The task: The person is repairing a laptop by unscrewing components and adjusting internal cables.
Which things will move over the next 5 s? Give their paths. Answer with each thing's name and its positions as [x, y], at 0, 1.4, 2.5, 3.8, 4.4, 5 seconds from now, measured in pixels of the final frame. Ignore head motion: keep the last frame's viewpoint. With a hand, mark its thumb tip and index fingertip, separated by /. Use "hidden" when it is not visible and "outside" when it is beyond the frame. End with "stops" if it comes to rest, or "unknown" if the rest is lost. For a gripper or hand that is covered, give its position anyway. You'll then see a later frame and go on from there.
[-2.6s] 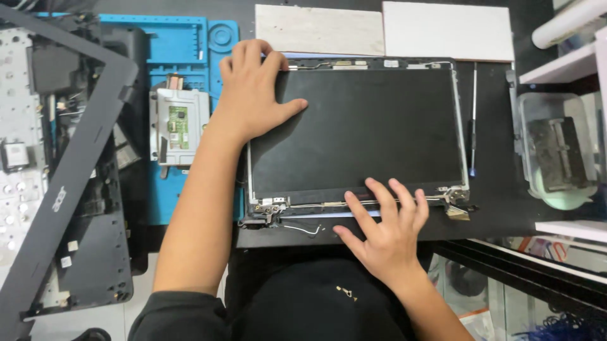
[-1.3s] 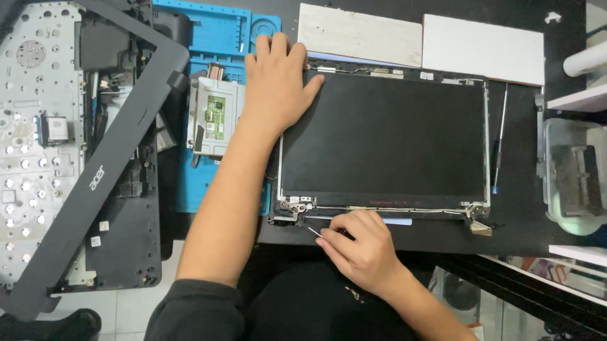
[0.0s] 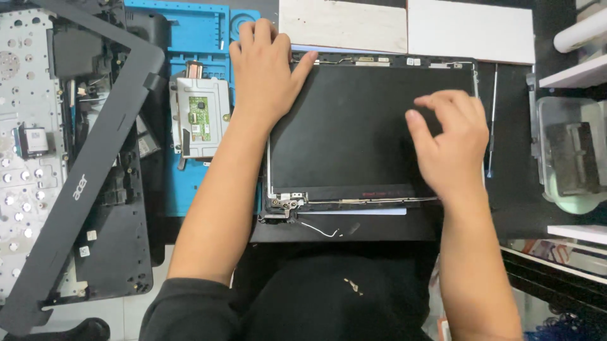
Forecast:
left hand: [314, 56]/[286, 59] [298, 50]/[280, 58] [268, 227]/[262, 208] [264, 224]/[262, 208] [268, 222]/[270, 206] [277, 224]/[276, 207]
right hand: [409, 119]/[417, 112] [411, 118]/[429, 104] [461, 208]/[473, 202] [461, 212]/[472, 203] [463, 214]/[478, 205] [301, 238]/[291, 205]

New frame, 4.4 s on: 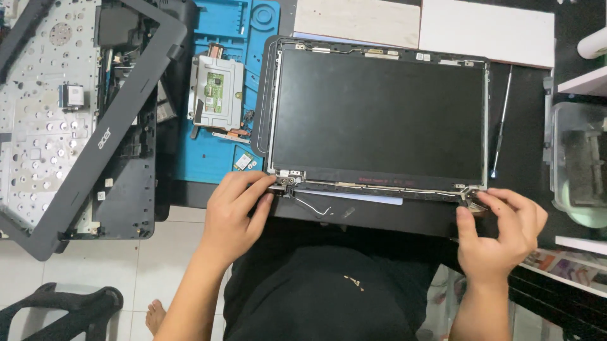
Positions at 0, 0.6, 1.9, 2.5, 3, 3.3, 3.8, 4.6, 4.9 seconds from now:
black screwdriver with blue cap: [502, 128] [502, 128] [502, 128] [502, 128] [502, 128] [502, 128] [502, 128] [502, 128] [515, 128]
left hand: [269, 194]/[271, 178] [277, 197]/[277, 181] [276, 206]/[273, 178] [270, 205]/[262, 176] [267, 208]/[262, 183] [276, 200]/[274, 179] [274, 196]/[274, 179] [283, 199]/[278, 178] [285, 201]/[279, 179]
right hand: [461, 210]/[477, 201] [297, 212]/[291, 180] [330, 200]/[338, 152] [331, 198]/[341, 149] [331, 198]/[337, 153] [332, 198]/[336, 159] [292, 209]/[280, 177] [483, 143]/[495, 127] [494, 145]/[508, 141]

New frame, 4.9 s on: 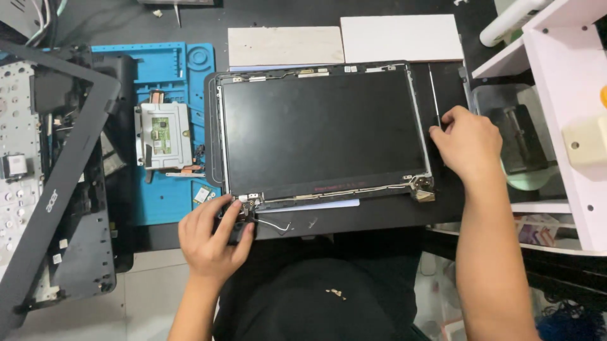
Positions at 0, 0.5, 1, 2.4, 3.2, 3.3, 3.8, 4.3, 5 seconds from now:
black screwdriver with blue cap: [438, 114] [475, 129] [445, 147] [307, 222] [276, 233] [276, 239] [273, 246] [285, 233] [297, 204]
tiny silver screw: hidden hidden hidden [221, 203] [192, 210] [188, 213] [183, 214] [187, 204] [223, 181]
left hand: [249, 220]/[238, 201] [210, 230]/[195, 209] [196, 216]/[191, 207] [217, 205]/[222, 196] [194, 215]/[182, 209] [192, 215]/[178, 212] [188, 215]/[177, 215] [197, 217]/[179, 205] [227, 212]/[200, 182]
right hand: [434, 130]/[446, 124] [470, 149]/[473, 141] [446, 164]/[454, 155] [328, 229]/[334, 221] [306, 240]/[314, 235] [301, 245]/[309, 241] [300, 252]/[300, 256] [315, 243]/[329, 238] [332, 218]/[342, 204]

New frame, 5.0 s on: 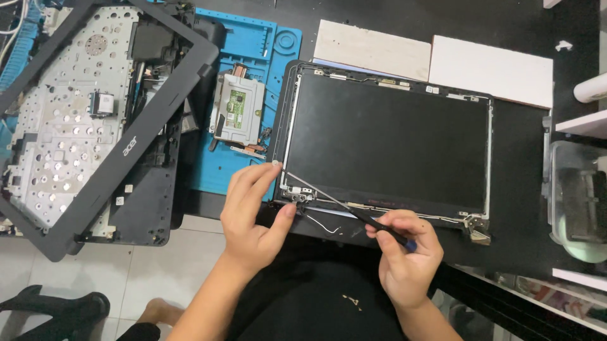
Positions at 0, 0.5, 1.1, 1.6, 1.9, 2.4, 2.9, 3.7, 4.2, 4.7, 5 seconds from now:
black screwdriver with blue cap: [353, 212] [368, 210] [368, 213] [365, 230] [360, 239] [364, 243] [366, 246] [371, 245] [367, 242] [366, 225] [367, 224]
tiny silver screw: [284, 170] [303, 178] [293, 178] [287, 181] [288, 189] [286, 204] [283, 195] [287, 195] [287, 193] [293, 187] [293, 188]
left hand: [292, 202]/[278, 168] [276, 174]/[276, 147] [288, 181]/[296, 165] [284, 185]/[284, 175] [282, 191]/[279, 182] [278, 207]/[282, 198] [277, 195]/[276, 190] [284, 201]/[280, 196] [287, 205]/[282, 197] [279, 206]/[283, 189] [273, 205]/[277, 185]
right hand: [380, 234]/[395, 223] [401, 227]/[412, 217] [400, 232]/[415, 229] [394, 248]/[407, 250] [385, 258]/[402, 261] [398, 261]/[414, 264] [400, 266]/[415, 270] [406, 268]/[421, 270] [399, 264]/[414, 266] [401, 245]/[413, 240] [403, 244]/[416, 240]

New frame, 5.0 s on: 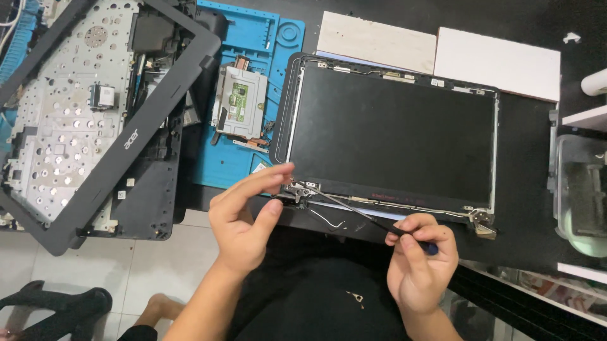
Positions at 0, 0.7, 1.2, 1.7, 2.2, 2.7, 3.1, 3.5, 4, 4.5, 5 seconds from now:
black screwdriver with blue cap: [370, 218] [384, 170] [366, 164] [358, 164] [355, 166] [351, 168] [338, 177] [342, 173] [344, 181] [335, 183] [331, 179]
tiny silver screw: [295, 182] [308, 179] [306, 179] [304, 178] [303, 177] [302, 177] hidden hidden hidden hidden hidden
left hand: [276, 198]/[280, 177] [295, 217]/[293, 179] [297, 205]/[298, 189] [300, 205]/[300, 191] [301, 208]/[300, 191] [300, 209]/[301, 192] [300, 209]/[301, 191] [299, 207]/[299, 191] [299, 206]/[298, 193] [299, 206]/[299, 191] [295, 202]/[296, 184]
right hand: [406, 238]/[419, 234] [415, 160]/[433, 134] [382, 155]/[389, 130] [367, 158]/[371, 134] [361, 161]/[364, 138] [353, 166]/[356, 142] [340, 176]/[337, 151] [337, 176]/[337, 140] [333, 186]/[332, 151] [334, 191]/[326, 153] [329, 187]/[320, 148]

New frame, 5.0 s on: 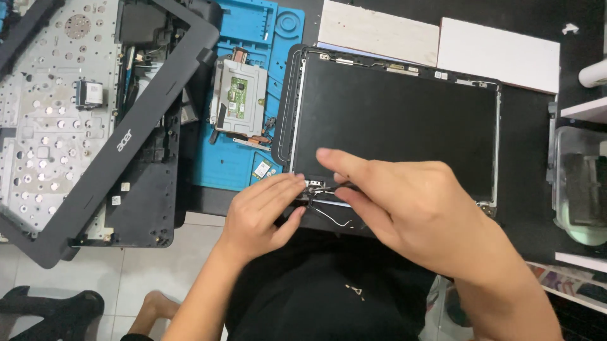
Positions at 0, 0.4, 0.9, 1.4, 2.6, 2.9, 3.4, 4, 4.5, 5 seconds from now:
black screwdriver with blue cap: [345, 188] [347, 186] [323, 184] hidden [396, 197] [384, 200] [386, 202] [402, 210] [409, 206] [404, 204]
tiny silver screw: hidden hidden hidden hidden [266, 174] [268, 183] [269, 186] [292, 182] [302, 185] [302, 187]
left hand: [298, 205]/[300, 186] [257, 188]/[260, 175] [265, 194]/[268, 182] [266, 187]/[263, 192] [262, 176]/[265, 179] [262, 180]/[265, 182] [266, 186]/[267, 190] [287, 183]/[288, 185] [297, 187]/[298, 185] [296, 191]/[297, 184]
right hand: [343, 195]/[334, 155] [346, 201]/[342, 171] [340, 198]/[325, 160] [339, 208]/[343, 192] [438, 205]/[468, 180] [422, 203]/[450, 178] [421, 207]/[445, 190] [422, 214]/[450, 205] [434, 210]/[467, 195] [432, 207]/[463, 184]

